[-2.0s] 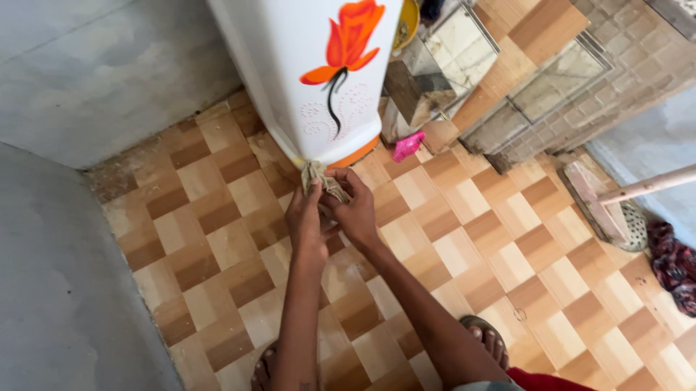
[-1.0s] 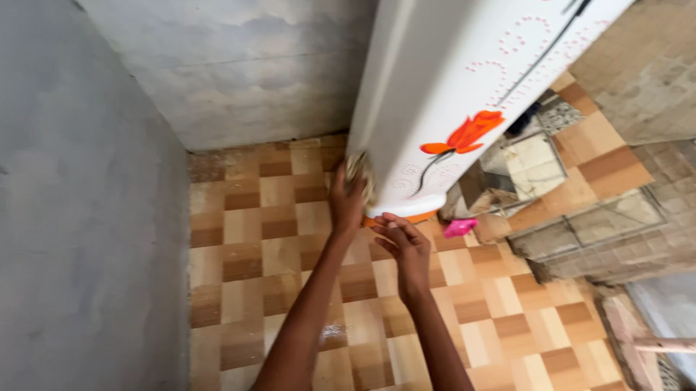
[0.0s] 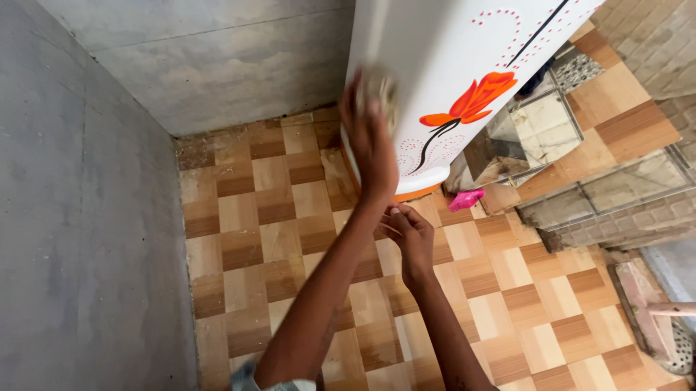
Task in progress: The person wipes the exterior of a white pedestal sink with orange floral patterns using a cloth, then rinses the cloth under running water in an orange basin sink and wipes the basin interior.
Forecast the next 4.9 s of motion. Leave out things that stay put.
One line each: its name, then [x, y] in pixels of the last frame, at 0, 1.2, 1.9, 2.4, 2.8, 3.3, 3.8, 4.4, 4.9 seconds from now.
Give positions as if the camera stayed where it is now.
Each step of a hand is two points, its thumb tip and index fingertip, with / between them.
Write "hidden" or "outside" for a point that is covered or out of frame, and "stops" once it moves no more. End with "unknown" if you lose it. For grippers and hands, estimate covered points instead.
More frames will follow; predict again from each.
beige cleaning cloth: [377, 96] [384, 210] [410, 200] [396, 202] [377, 208] [362, 194] [411, 210] [362, 199] [419, 205]
left hand: [375, 109]/[363, 76] [391, 218]/[389, 192] [382, 210]/[377, 198] [401, 209]/[394, 190] [382, 212]/[372, 199] [371, 197]/[357, 179] [403, 217]/[401, 195] [358, 201]/[349, 191] [422, 224]/[416, 215]
right hand: [395, 211]/[386, 203] [392, 214]/[394, 199] [413, 204]/[422, 189] [405, 211]/[411, 193] [382, 221]/[382, 203] [404, 219]/[400, 208] [420, 210]/[422, 193] [376, 214]/[383, 194] [435, 213]/[436, 204]

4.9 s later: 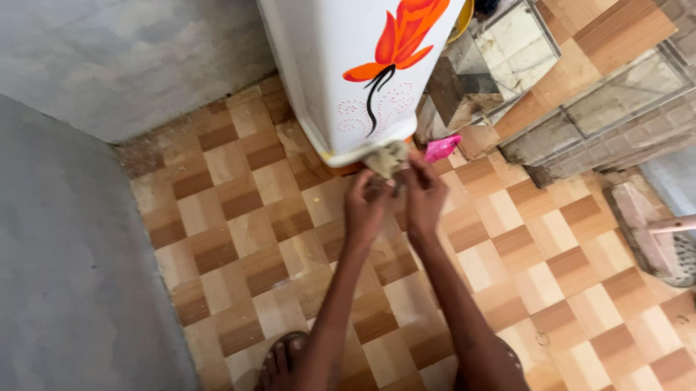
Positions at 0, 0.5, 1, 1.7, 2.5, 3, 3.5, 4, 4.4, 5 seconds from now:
beige cleaning cloth: [386, 161] [292, 151] [329, 159] [335, 161] [271, 85] [268, 40] [282, 105] outside [285, 124] [380, 153]
left hand: [392, 181]/[386, 172] [278, 159]/[269, 155] [334, 161]/[315, 147] [333, 169]/[328, 156] [288, 109]/[287, 94] [288, 76]/[271, 42] [306, 120]/[283, 90] outside [309, 134]/[295, 117] [392, 167]/[383, 153]
right hand: [404, 166]/[405, 157] [355, 184]/[350, 172] [359, 189]/[369, 161] [348, 189]/[350, 156] [374, 184]/[377, 167] [358, 191]/[360, 174] [350, 195]/[349, 175] [341, 196]/[339, 176] [348, 195]/[346, 177] [394, 176]/[397, 158]

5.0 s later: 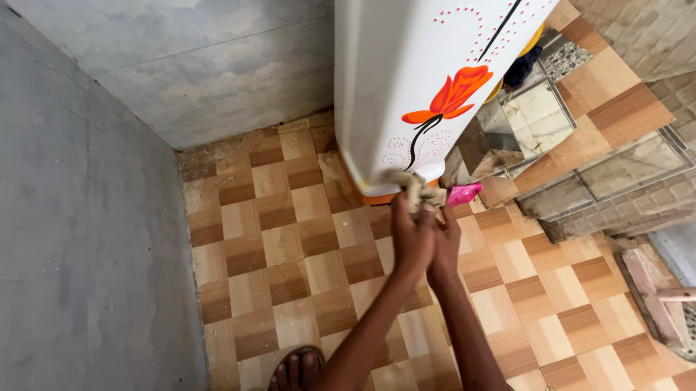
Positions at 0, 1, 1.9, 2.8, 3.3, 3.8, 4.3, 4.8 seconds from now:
beige cleaning cloth: [418, 192] [353, 202] [382, 194] [400, 184] [438, 152] [439, 97] hidden hidden
left hand: [428, 206]/[421, 192] [330, 207]/[336, 203] [380, 198]/[377, 199] [403, 192]/[405, 187] [424, 166]/[435, 178] [422, 109]/[435, 127] outside unknown
right hand: [428, 215]/[432, 199] [369, 217]/[371, 200] [402, 212]/[406, 196] [431, 195]/[438, 176] [430, 180]/[451, 151] [435, 137]/[449, 96] outside unknown

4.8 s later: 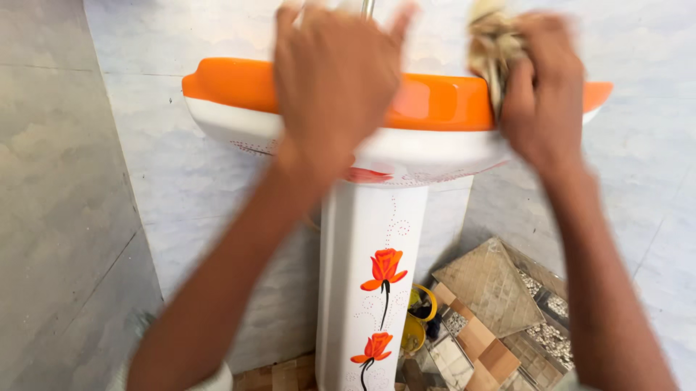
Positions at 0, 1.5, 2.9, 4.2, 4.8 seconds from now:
beige cleaning cloth: [495, 49] outside [386, 171] [453, 241] [435, 245]
chrome tap handle: hidden outside outside outside [416, 138]
left hand: [407, 20]/[359, 58] outside/[478, 15] [299, 203]/[295, 192] [488, 352]/[459, 338] [462, 347]/[443, 337]
right hand: [529, 61]/[513, 39] outside [442, 255]/[402, 247] [417, 125]/[397, 156] [417, 120]/[424, 145]

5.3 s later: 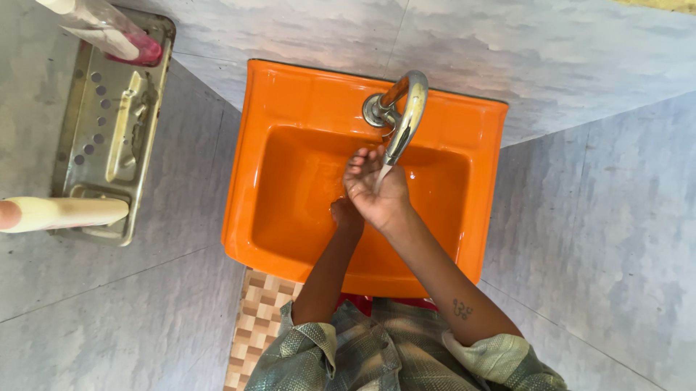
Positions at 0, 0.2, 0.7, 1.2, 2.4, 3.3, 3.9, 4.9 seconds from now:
beige cleaning cloth: [362, 184] [361, 185] [372, 193] [339, 181] stops
chrome tap handle: [388, 129] [388, 129] [388, 129] [388, 129] [388, 129] [379, 118] hidden hidden
left hand: [360, 205]/[362, 189] [360, 205]/[361, 187] [367, 219]/[371, 200] [326, 192]/[319, 179] [380, 178]/[354, 189] [342, 105]/[348, 53] [352, 120]/[400, 94] [389, 143]/[404, 109]
right hand: [378, 151]/[374, 162] [413, 142]/[419, 144] [406, 174]/[389, 146] [347, 166]/[340, 156] [413, 200]/[409, 199] [365, 139]/[388, 106] [367, 110]/[374, 89] [371, 136]/[376, 151]

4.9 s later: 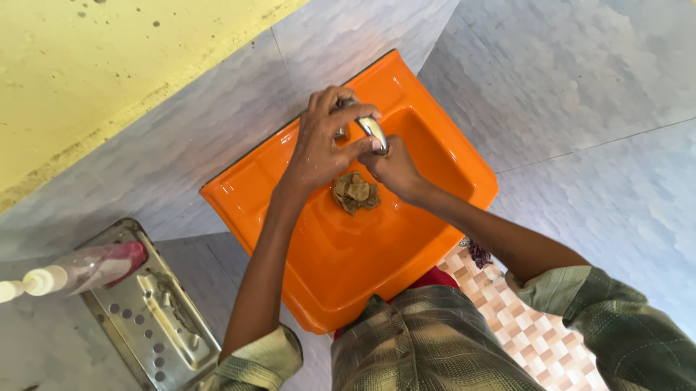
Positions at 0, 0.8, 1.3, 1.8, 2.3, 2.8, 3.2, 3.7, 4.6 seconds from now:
beige cleaning cloth: [355, 193] [355, 193] [355, 193] [361, 185] [366, 179] [241, 215] [214, 200] [211, 210] [422, 277]
left hand: [379, 149]/[375, 119] [389, 163]/[390, 134] [399, 163]/[391, 135] [378, 171]/[350, 130] [280, 264]/[248, 252] [258, 257]/[237, 249] [255, 265]/[241, 261] [229, 268]/[218, 267] [372, 293]/[364, 291]
right hand: [362, 155]/[372, 163] [383, 184]/[395, 181] [389, 158]/[395, 170] [352, 213]/[351, 196] [362, 187]/[361, 177] [260, 224]/[244, 221] [227, 221]/[213, 213] [230, 234]/[216, 222] [413, 263]/[407, 259]

